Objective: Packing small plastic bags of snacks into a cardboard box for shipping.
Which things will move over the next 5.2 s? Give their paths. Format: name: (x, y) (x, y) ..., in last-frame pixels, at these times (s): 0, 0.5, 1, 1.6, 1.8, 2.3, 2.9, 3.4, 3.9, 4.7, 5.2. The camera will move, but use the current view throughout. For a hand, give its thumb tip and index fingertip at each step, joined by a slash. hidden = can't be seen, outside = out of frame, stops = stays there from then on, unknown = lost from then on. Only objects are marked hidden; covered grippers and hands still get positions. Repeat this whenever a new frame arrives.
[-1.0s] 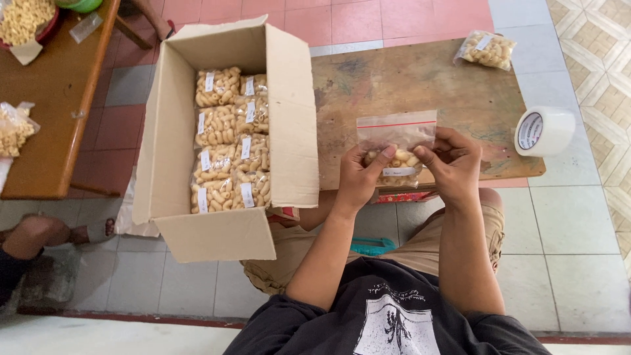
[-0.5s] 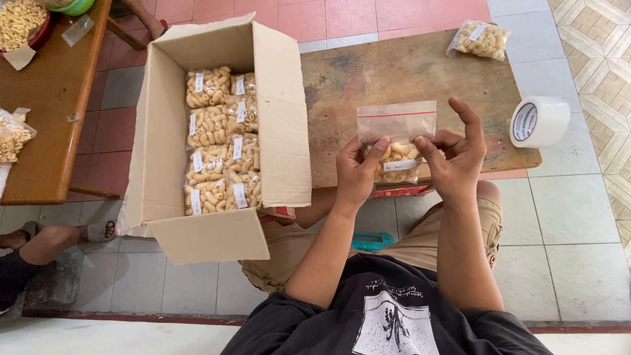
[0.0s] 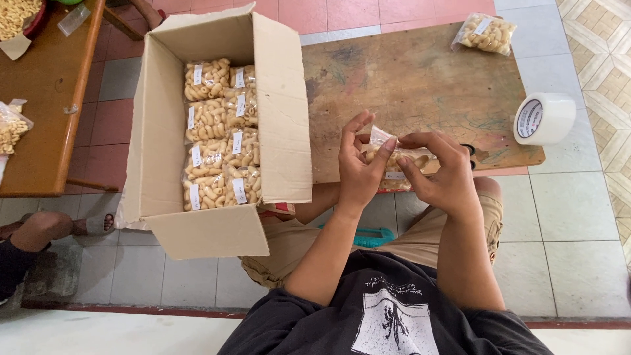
clear zip bag of snacks: (396, 163) (393, 157) (396, 149) (395, 150) (392, 146) (379, 141) (242, 72) (230, 70) (238, 78) (236, 73) (236, 73)
left hand: (392, 141)/(367, 115) (375, 136)/(370, 141) (398, 153)/(383, 132) (395, 149)/(380, 131) (388, 146)/(371, 130) (377, 146)/(356, 132) (259, 191)/(243, 164) (227, 161)/(202, 137) (227, 161)/(204, 138) (92, 226)/(103, 226) (70, 264)/(110, 237)
right hand: (396, 158)/(399, 142) (395, 169)/(408, 131) (407, 154)/(427, 118) (422, 140)/(429, 120) (398, 154)/(421, 116) (396, 138)/(405, 114) (244, 45)/(240, 34) (214, 51)/(212, 47) (234, 90)/(226, 72) (278, 79)/(278, 74) (243, 7)/outside

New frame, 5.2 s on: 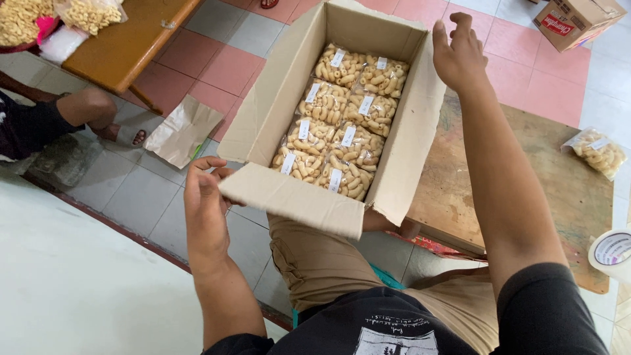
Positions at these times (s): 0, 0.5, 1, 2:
left hand: (204, 176)/(222, 165) (295, 154)/(286, 137) (264, 150)/(258, 147) (275, 149)/(254, 119)
right hand: (440, 24)/(450, 21) (420, 17)/outside (402, 46)/(433, 20) (473, 18)/outside

